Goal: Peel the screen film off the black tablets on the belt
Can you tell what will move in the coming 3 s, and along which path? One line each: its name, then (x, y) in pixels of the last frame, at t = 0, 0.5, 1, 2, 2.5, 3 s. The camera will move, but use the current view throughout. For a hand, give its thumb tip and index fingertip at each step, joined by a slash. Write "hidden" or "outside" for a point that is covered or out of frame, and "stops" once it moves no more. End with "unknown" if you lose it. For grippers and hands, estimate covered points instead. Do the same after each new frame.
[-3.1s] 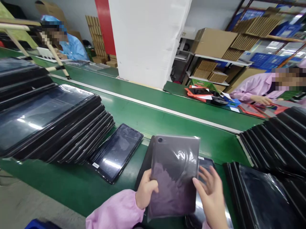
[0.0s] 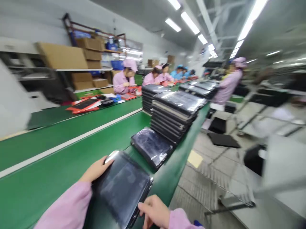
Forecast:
black tablet: (122, 188) (117, 197) (111, 209) (114, 190) (118, 202) (106, 185)

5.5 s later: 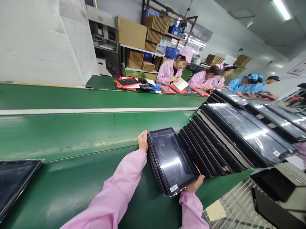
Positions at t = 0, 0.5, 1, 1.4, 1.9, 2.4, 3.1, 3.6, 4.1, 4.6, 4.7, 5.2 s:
black tablet: (172, 159) (165, 151) (156, 142) stops
small stack of black tablets: (14, 184) (14, 184) outside outside (29, 208) (30, 215) outside outside hidden hidden hidden hidden
black tablet: hidden hidden hidden hidden hidden hidden hidden hidden (45, 206) outside stops
left hand: (147, 130)/(145, 139) (138, 137)/(142, 137) outside outside outside/(11, 223) outside unknown

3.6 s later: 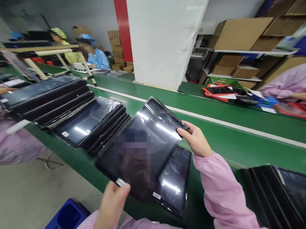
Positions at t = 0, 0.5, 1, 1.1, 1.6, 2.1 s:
black tablet: (141, 146) (171, 176) (170, 179) stops
black tablet: (87, 120) (87, 120) (87, 120) (87, 120) (90, 118) (106, 131)
left hand: (130, 182)/(127, 170) (173, 205)/(168, 207) (132, 177)/(132, 187) (71, 149)/(70, 145) (74, 135)/(72, 136) unknown
right hand: (174, 129)/(172, 124) (187, 150)/(186, 149) (159, 125)/(159, 122) (132, 109)/(133, 108) (110, 104)/(119, 105) (141, 118)/(144, 109)

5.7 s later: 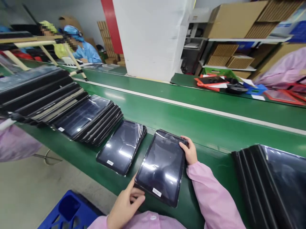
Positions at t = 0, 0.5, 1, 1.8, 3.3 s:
black tablet: (162, 167) (160, 164) (167, 181) (168, 184) (181, 177)
black tablet: (122, 146) (123, 147) (127, 151) (128, 151) (129, 152)
clear screen film: (122, 146) (123, 147) (127, 151) (128, 151) (129, 152)
clear screen film: (162, 167) (160, 165) (167, 182) (169, 182) (182, 177)
left hand: (140, 194)/(136, 177) (115, 147)/(109, 141) (118, 154)/(111, 150) (151, 214)/(143, 184) (109, 157)/(110, 152)
right hand: (179, 140)/(180, 137) (172, 138)/(174, 131) (184, 155)/(185, 147) (188, 152)/(190, 147) (196, 147)/(196, 143)

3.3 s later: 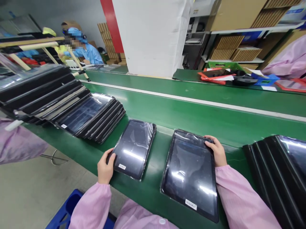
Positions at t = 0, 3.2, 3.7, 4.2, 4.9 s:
black tablet: (134, 148) (144, 147) stops
clear screen film: (134, 148) hidden (159, 151) (152, 150) (138, 143)
left hand: (114, 153)/(114, 149) (118, 161)/(124, 151) (118, 163)/(125, 159) (122, 169)/(123, 157) (121, 162)/(123, 156)

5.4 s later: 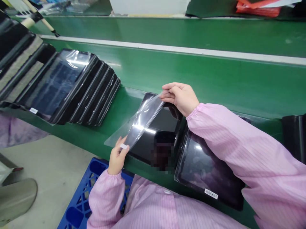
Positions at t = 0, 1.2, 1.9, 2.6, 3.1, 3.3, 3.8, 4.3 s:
clear screen film: (138, 122) (154, 130) stops
clear screen film: (212, 167) (212, 167) (216, 155) (234, 157) (237, 166) (247, 171) (226, 166) (222, 165)
left hand: (128, 144)/(129, 137) (169, 168)/(177, 151) (180, 164)/(183, 151) (179, 173)/(182, 153) (168, 163)/(182, 153) (170, 161)/(182, 153) (182, 166)/(178, 153) (181, 167)/(176, 155)
right hand: (171, 93)/(163, 88) (276, 122)/(272, 107) (245, 128)/(246, 129) (255, 124)/(254, 128) (255, 122)/(257, 126) (257, 122)/(256, 126) (261, 126)/(264, 127) (235, 116)/(239, 109)

